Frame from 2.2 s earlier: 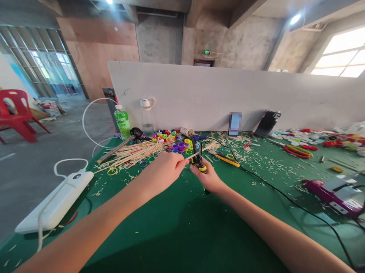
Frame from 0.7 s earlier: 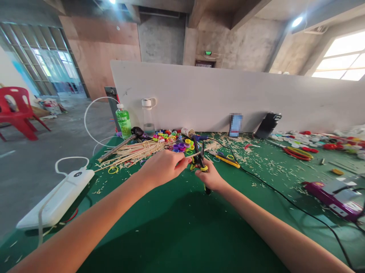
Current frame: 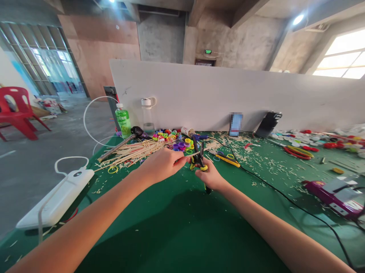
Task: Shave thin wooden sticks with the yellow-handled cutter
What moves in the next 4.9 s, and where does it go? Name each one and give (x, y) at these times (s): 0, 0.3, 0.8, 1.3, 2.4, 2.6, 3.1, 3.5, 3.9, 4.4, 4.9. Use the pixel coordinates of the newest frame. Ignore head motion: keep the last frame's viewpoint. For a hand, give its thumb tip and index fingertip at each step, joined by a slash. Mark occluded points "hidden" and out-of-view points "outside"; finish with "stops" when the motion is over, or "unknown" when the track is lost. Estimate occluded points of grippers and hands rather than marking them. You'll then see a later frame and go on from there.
thin wooden stick: (186, 157) (185, 157) (185, 157) (184, 157) (184, 157) (184, 157) (185, 156) (184, 155) (185, 161) (176, 150) (183, 153)
left hand: (186, 159)/(176, 168) (185, 160)/(173, 168) (185, 159)/(172, 166) (185, 159)/(172, 166) (183, 160)/(171, 166) (183, 159)/(171, 166) (184, 157)/(173, 165) (182, 157)/(171, 162) (184, 162)/(170, 165) (177, 152)/(167, 156) (183, 155)/(172, 161)

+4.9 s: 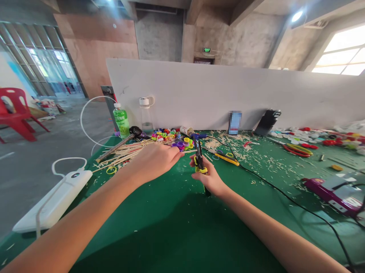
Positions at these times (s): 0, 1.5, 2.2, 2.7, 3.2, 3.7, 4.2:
left hand: (181, 154)/(170, 161) (185, 157)/(174, 167) (185, 155)/(175, 166) (184, 153)/(175, 166) (185, 155)/(177, 160) stops
right hand: (193, 175)/(191, 160) (194, 173)/(191, 163) (193, 171)/(192, 163) (194, 173)/(192, 162) (195, 173)/(193, 165) stops

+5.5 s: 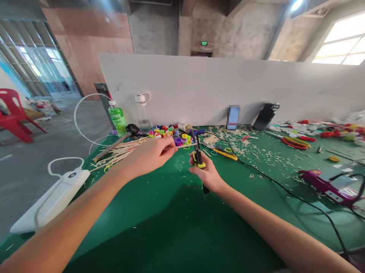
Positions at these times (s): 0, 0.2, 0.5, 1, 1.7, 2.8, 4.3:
thin wooden stick: (175, 148) (174, 146) (170, 132) (162, 126) (179, 142) (179, 147) (182, 153)
left hand: (176, 149)/(170, 156) (175, 148)/(176, 149) (173, 138)/(170, 139) (165, 128)/(161, 128) (181, 143)/(174, 143) (181, 149)/(177, 150) (183, 154)/(174, 166)

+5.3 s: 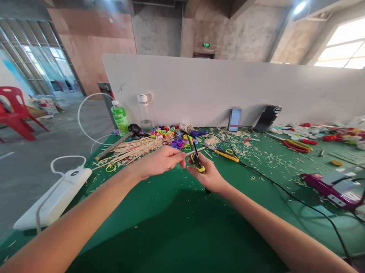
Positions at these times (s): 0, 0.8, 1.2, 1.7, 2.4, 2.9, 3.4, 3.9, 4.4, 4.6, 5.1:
left hand: (188, 154)/(183, 169) (189, 153)/(186, 161) (186, 153)/(187, 161) (189, 153)/(187, 160) (190, 154)/(187, 158) (191, 155)/(187, 162) (186, 154)/(186, 158) (186, 153)/(183, 158) (187, 153)/(186, 162) (187, 155)/(184, 163) (189, 157)/(187, 164)
right hand: (189, 168)/(189, 162) (191, 170)/(191, 159) (190, 169)/(189, 161) (190, 168)/(190, 159) (191, 169)/(190, 159) (196, 168)/(194, 163) (200, 171)/(196, 165) (193, 169)/(192, 160) (190, 167)/(188, 160) (189, 167)/(187, 156) (188, 163)/(190, 161)

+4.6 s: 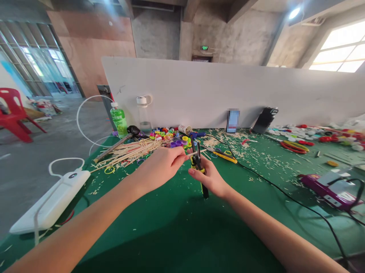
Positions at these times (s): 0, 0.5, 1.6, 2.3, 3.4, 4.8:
yellow and black cutter: (198, 165) (199, 163) (207, 159) (202, 162) stops
thin wooden stick: (186, 156) (188, 157) (181, 150) (184, 148) (190, 156) (192, 156)
left hand: (186, 156)/(183, 165) (188, 159)/(186, 166) (181, 151)/(177, 157) (181, 152)/(189, 142) (190, 157)/(194, 155) (193, 156)/(196, 161)
right hand: (188, 169)/(186, 157) (187, 165)/(189, 162) (194, 158)/(197, 161) (191, 164)/(193, 161) (190, 164)/(191, 160) (188, 164)/(192, 164)

